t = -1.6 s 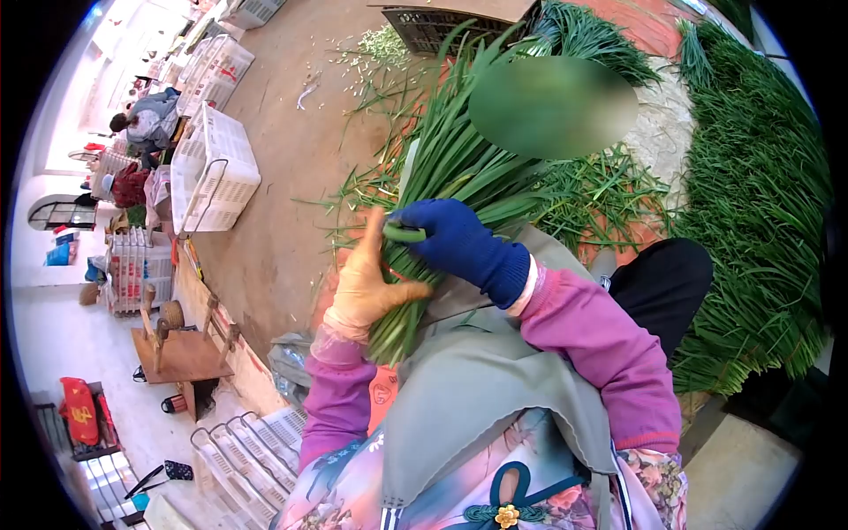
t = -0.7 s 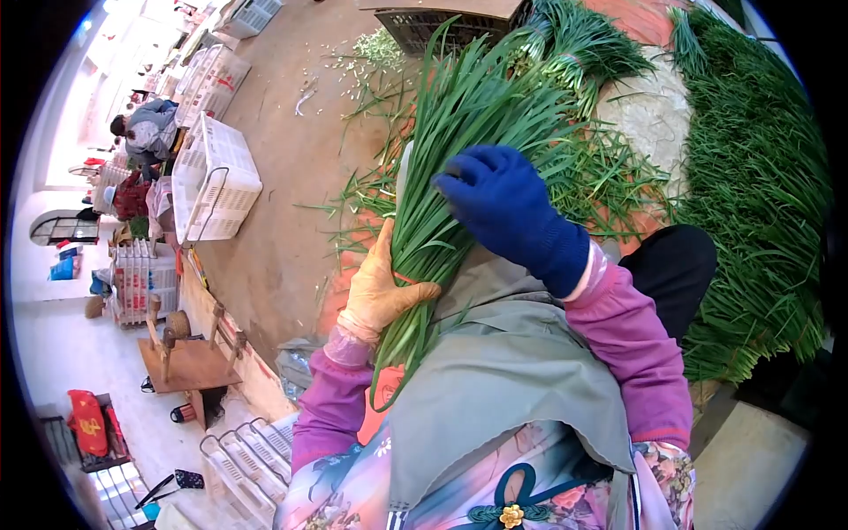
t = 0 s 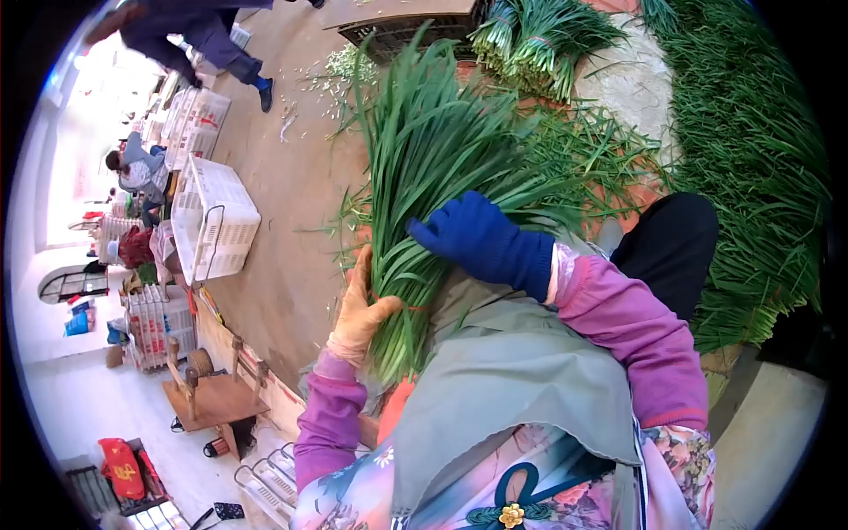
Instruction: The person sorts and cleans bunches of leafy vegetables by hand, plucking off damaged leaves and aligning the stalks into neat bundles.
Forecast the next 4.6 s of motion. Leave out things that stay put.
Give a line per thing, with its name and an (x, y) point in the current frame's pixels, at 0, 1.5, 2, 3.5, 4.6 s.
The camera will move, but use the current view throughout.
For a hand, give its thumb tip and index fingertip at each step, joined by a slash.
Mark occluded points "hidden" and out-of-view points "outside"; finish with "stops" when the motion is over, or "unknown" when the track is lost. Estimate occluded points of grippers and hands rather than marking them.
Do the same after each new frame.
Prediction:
bunch of green chives with red tie: (417, 212) (431, 199) (439, 202) (429, 209) (456, 194)
left hand: (407, 304)/(371, 246) (430, 248)/(385, 191) (432, 221)/(395, 175) (402, 220)/(388, 204) (426, 214)/(422, 197)
right hand: (442, 241)/(416, 225) (453, 209)/(439, 172) (457, 264)/(435, 248) (519, 182)/(513, 183) (616, 67)/(606, 54)

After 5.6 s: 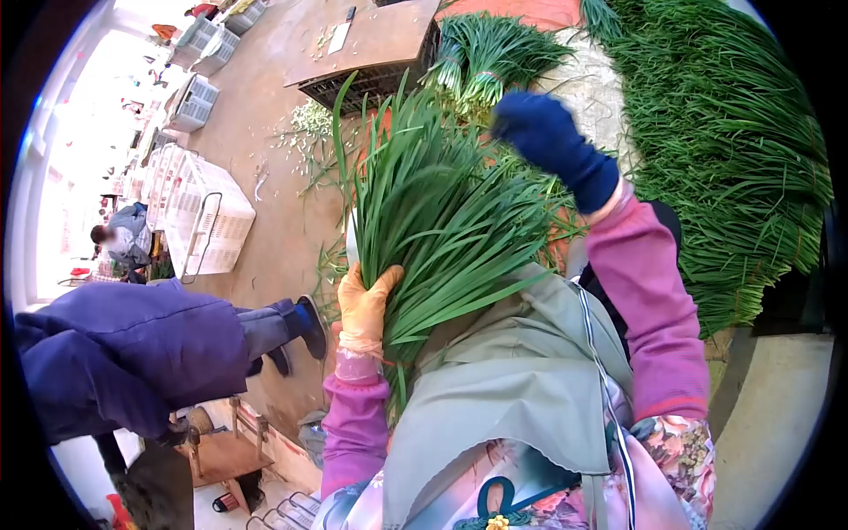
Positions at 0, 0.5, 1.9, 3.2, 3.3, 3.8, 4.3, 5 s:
bunch of green chives with red tie: (421, 238) (424, 238) (432, 238) (445, 246) (450, 250) (405, 234) (414, 240) (428, 250)
left hand: (397, 270)/(388, 251) (406, 266)/(397, 245) (409, 271)/(400, 249) (421, 271)/(406, 249) (422, 274)/(409, 253) (385, 261)/(385, 251) (383, 271)/(381, 256) (406, 263)/(399, 251)
right hand: (488, 132)/(494, 126) (460, 173)/(473, 151) (497, 94)/(498, 58) (471, 128)/(428, 103) (452, 127)/(423, 106) (432, 247)/(434, 230) (521, 159)/(509, 144) (465, 191)/(452, 200)

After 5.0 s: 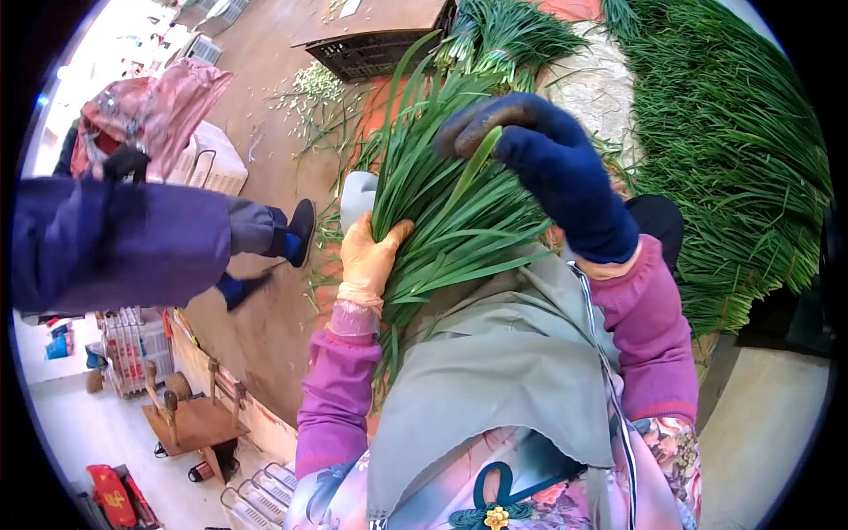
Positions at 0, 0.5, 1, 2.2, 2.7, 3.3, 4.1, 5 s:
left hand: (407, 224)/(400, 211) (417, 223)/(401, 214) (409, 220)/(402, 208) (388, 244)/(396, 221) (419, 247)/(402, 206) (421, 254)/(408, 207) (433, 262)/(418, 211) (428, 268)/(431, 246)
right hand: (495, 139)/(478, 147) (451, 234)/(450, 226) (449, 228)/(453, 228) (420, 271)/(413, 260) (437, 291)/(433, 280) (538, 193)/(532, 189) (536, 231)/(538, 231) (462, 271)/(448, 253)

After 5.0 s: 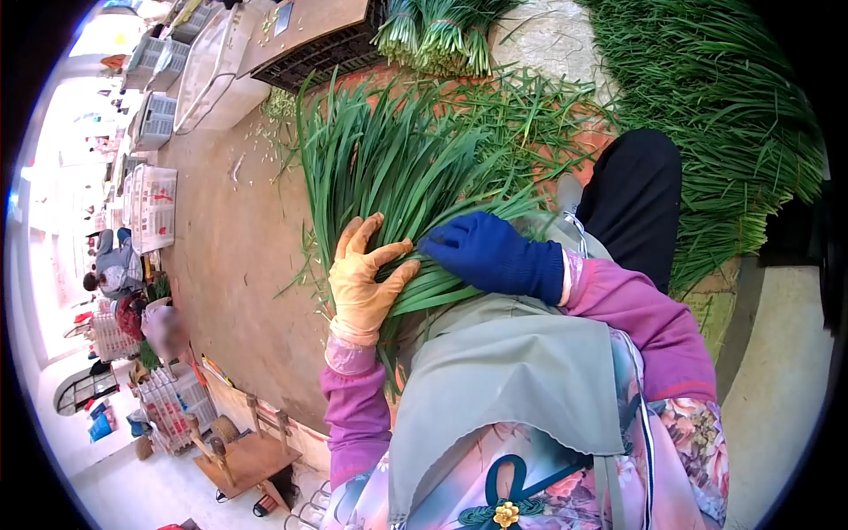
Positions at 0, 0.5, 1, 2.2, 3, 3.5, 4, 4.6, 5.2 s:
bunch of green chives with red tie: (391, 212) (393, 215) (393, 212) (398, 192) (387, 219) (360, 212) (361, 230) (367, 223) (384, 232)
left hand: (411, 266)/(406, 244) (410, 266)/(405, 249) (413, 267)/(409, 252) (430, 268)/(428, 251) (376, 238)/(333, 206) (336, 235)/(337, 222) (318, 241)/(326, 235) (327, 242)/(333, 237) (345, 244)/(345, 234)
right hand: (446, 260)/(427, 245) (505, 140)/(501, 137) (474, 188)/(465, 169) (394, 231)/(389, 227) (433, 289)/(377, 238) (379, 291)/(331, 250) (429, 306)/(384, 269) (409, 303)/(375, 266) (379, 181)/(350, 153)

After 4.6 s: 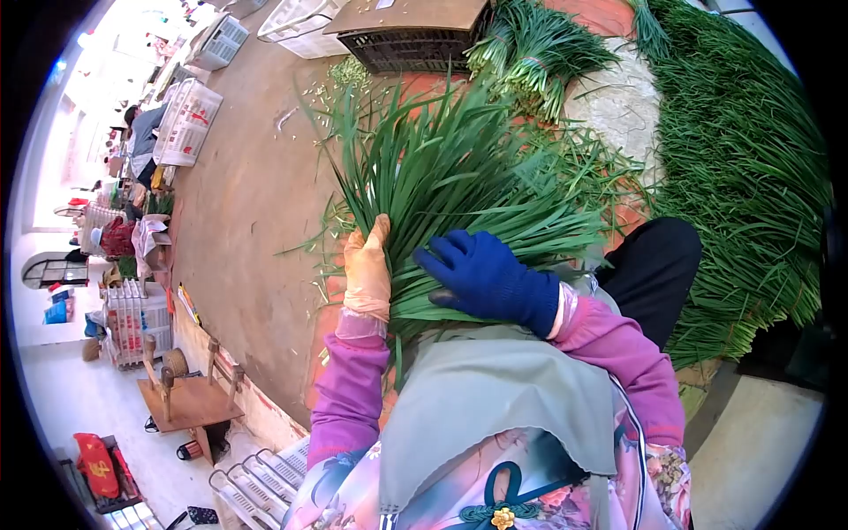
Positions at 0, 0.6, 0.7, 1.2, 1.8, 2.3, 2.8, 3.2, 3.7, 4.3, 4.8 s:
bunch of green chives with red tie: (427, 215) (442, 228) (443, 230) (460, 228) (464, 227) (461, 229) (412, 245) (409, 224) (406, 222) (388, 220) (392, 215)
left hand: (381, 218)/(385, 215) (403, 226)/(405, 216) (402, 227)/(403, 216) (416, 232)/(417, 222) (422, 240)/(416, 215) (400, 317)/(369, 240) (372, 324)/(388, 282) (401, 256)/(379, 211) (385, 227)/(385, 214) (372, 247)/(370, 227) (367, 224)/(368, 219)
right hand: (440, 301)/(423, 256) (467, 180)/(454, 146) (467, 178)/(460, 157) (476, 91)/(444, 64) (523, 99)/(524, 65) (629, 177)/(626, 156) (621, 204)/(610, 193) (590, 217)/(582, 206) (456, 295)/(432, 274) (453, 292)/(424, 275) (434, 278)/(403, 261)

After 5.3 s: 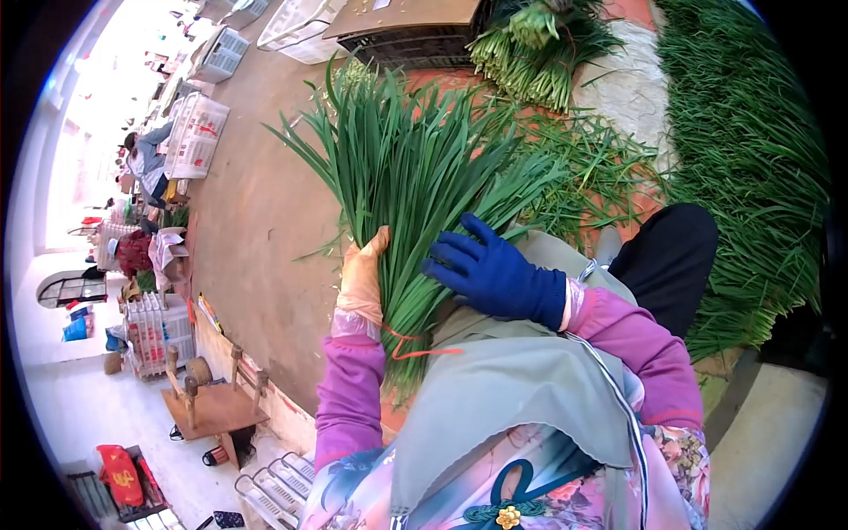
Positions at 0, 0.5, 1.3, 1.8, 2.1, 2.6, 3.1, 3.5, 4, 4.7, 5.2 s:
bunch of green chives with red tie: (405, 223) (422, 219) (429, 212) (434, 209) (436, 213) (457, 207) (444, 209) (442, 221) (431, 226) (434, 228) (437, 223)
left hand: (381, 226)/(392, 225) (398, 231)/(400, 219) (405, 228)/(409, 221) (399, 226)/(401, 214) (403, 228)/(405, 212) (424, 219)/(426, 209) (423, 228)/(422, 212) (419, 238)/(423, 223) (409, 242)/(413, 229) (412, 246)/(416, 232) (415, 243)/(419, 231)
right hand: (458, 286)/(428, 266) (505, 151)/(501, 126) (490, 165)/(491, 171) (517, 232)/(519, 227) (500, 275)/(493, 262) (510, 257)/(506, 249) (607, 163)/(592, 165) (530, 151)/(532, 122) (538, 159)/(528, 154) (532, 147)/(526, 143) (499, 164)/(506, 168)

